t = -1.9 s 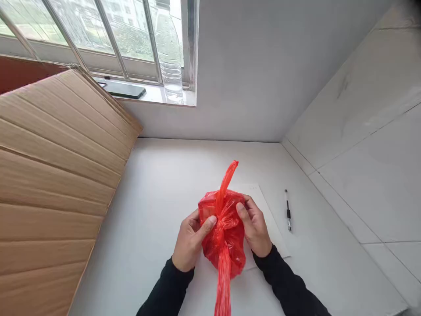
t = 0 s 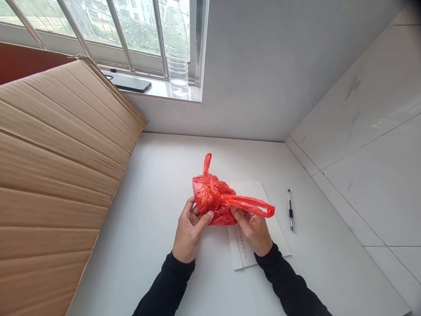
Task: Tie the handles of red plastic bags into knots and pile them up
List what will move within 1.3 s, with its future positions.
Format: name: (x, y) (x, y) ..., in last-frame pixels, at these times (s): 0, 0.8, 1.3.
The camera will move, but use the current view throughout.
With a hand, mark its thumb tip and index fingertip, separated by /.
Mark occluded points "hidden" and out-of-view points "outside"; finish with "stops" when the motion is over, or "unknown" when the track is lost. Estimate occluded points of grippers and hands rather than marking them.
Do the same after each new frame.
left hand: (214, 211)/(206, 196) (214, 213)/(206, 194) (202, 203)/(203, 194)
right hand: (232, 208)/(228, 203) (227, 214)/(230, 202) (223, 222)/(229, 203)

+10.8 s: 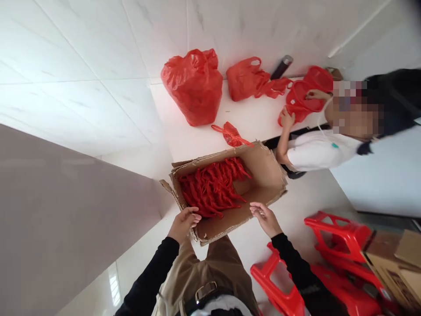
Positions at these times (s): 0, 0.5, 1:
left hand: (198, 214)/(199, 211) (200, 189)/(189, 187) (212, 178)/(198, 180)
right hand: (253, 209)/(250, 205) (241, 170)/(244, 165) (221, 171)/(231, 166)

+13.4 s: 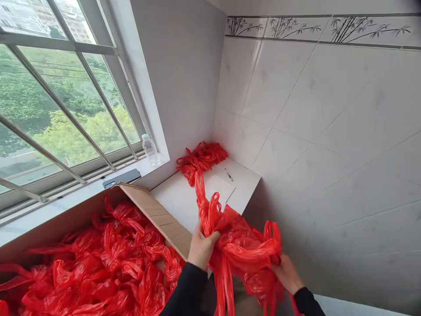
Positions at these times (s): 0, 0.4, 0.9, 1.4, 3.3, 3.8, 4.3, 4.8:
bunch of knotted red plastic bags: (220, 230) (186, 184) (185, 177) (184, 179) (192, 177) stops
small bunch of knotted red plastic bags: (264, 272) (230, 189) (206, 159) stops
knotted red plastic bag: hidden hidden hidden hidden (179, 193) (198, 199) (207, 192) (212, 193)
left hand: (221, 233)/(216, 219) (182, 180)/(177, 177) (182, 173)/(169, 175) (184, 175)/(173, 176) (181, 200)/(182, 201) (202, 204)/(197, 200) (203, 204)/(200, 203) (209, 197)/(205, 196)
right hand: (270, 262)/(267, 263) (230, 179)/(231, 181) (203, 155)/(203, 150) (222, 168)/(223, 162) unknown

